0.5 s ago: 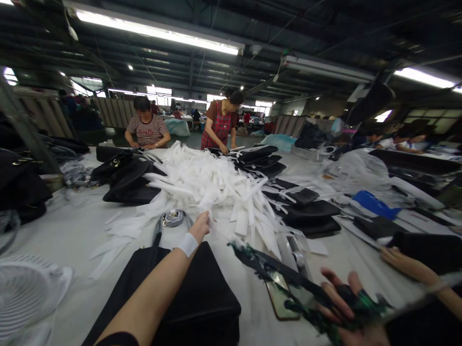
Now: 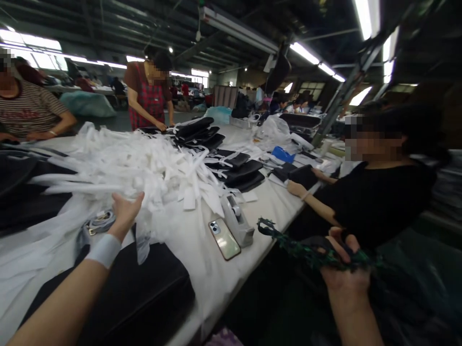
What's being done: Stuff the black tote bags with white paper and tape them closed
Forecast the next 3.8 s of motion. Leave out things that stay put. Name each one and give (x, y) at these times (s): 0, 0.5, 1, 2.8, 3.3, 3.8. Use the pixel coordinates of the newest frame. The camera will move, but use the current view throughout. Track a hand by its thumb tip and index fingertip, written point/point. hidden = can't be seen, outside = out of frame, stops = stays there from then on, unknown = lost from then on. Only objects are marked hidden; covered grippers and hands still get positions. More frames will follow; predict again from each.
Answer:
green fabric-wrapped scissors: (314, 252) (253, 286) (235, 303) hidden hidden hidden
right hand: (343, 232)/(338, 229) (274, 273)/(263, 278) (226, 344)/(226, 322) unknown

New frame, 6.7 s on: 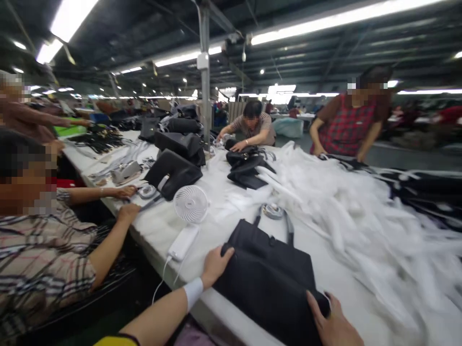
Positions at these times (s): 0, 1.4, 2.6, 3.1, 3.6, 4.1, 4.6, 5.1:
long white paper strip: hidden hidden (456, 339) outside (262, 154) (270, 257) hidden hidden
left hand: (233, 249)/(228, 255) (262, 292)/(267, 271) (264, 291)/(269, 272) (264, 291)/(268, 270) (266, 289)/(265, 264) (266, 287)/(261, 258) (273, 297)/(262, 267) (275, 290)/(257, 270)

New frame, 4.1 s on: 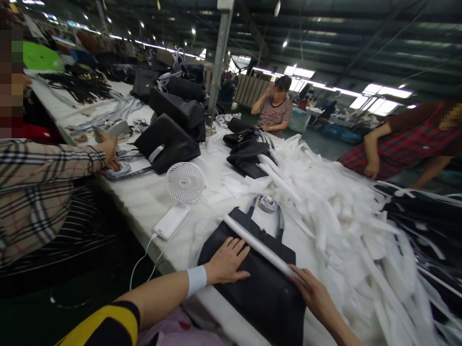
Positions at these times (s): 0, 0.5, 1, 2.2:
left hand: (251, 275)/(250, 247) (258, 287)/(252, 258) (260, 280)/(244, 257) (259, 271)/(242, 255)
right hand: (291, 277)/(287, 266) (283, 286)/(275, 285) (288, 286)/(290, 302) (303, 303)/(306, 304)

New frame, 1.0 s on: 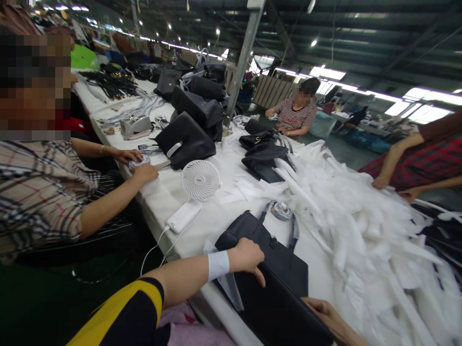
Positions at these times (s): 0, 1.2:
left hand: (268, 288)/(252, 262) (268, 279)/(250, 260)
right hand: (298, 300)/(299, 317) (314, 321)/(317, 322)

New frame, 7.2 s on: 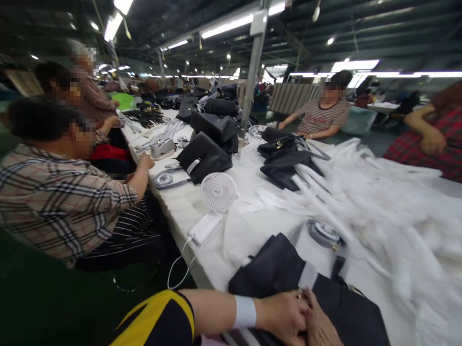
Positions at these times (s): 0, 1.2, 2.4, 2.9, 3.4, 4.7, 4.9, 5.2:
black tote bag: (307, 298) (300, 327) (292, 324) (292, 324) (292, 324) (294, 327) (293, 326) (286, 325)
white paper sheet: hidden hidden outside outside outside (388, 337) (384, 330) (374, 327)
left hand: (309, 345)/(307, 330) (315, 327)/(324, 297) outside/(325, 323) outside/(323, 325) outside outside outside outside
right hand: (310, 319)/(304, 293) (298, 322)/(302, 299) outside outside outside outside/(370, 338) (373, 328)/(369, 326) (368, 327)/(369, 335)

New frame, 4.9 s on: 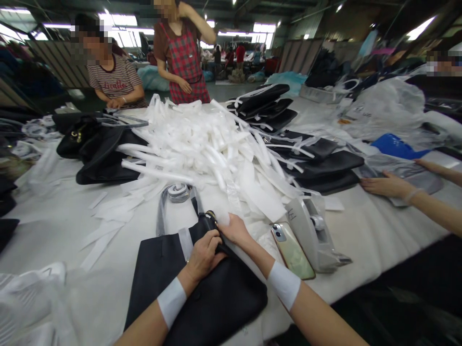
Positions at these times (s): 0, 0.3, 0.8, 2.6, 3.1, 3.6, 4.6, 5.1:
black tote bag: (193, 288) (193, 290) (193, 290) (170, 310) stops
white paper sheet: (261, 194) (261, 194) (261, 194) (261, 194) (261, 194) (261, 194) (256, 202) (193, 301)
right hand: (219, 222)/(219, 221) (220, 221)/(224, 221) (220, 230)/(225, 235) unknown

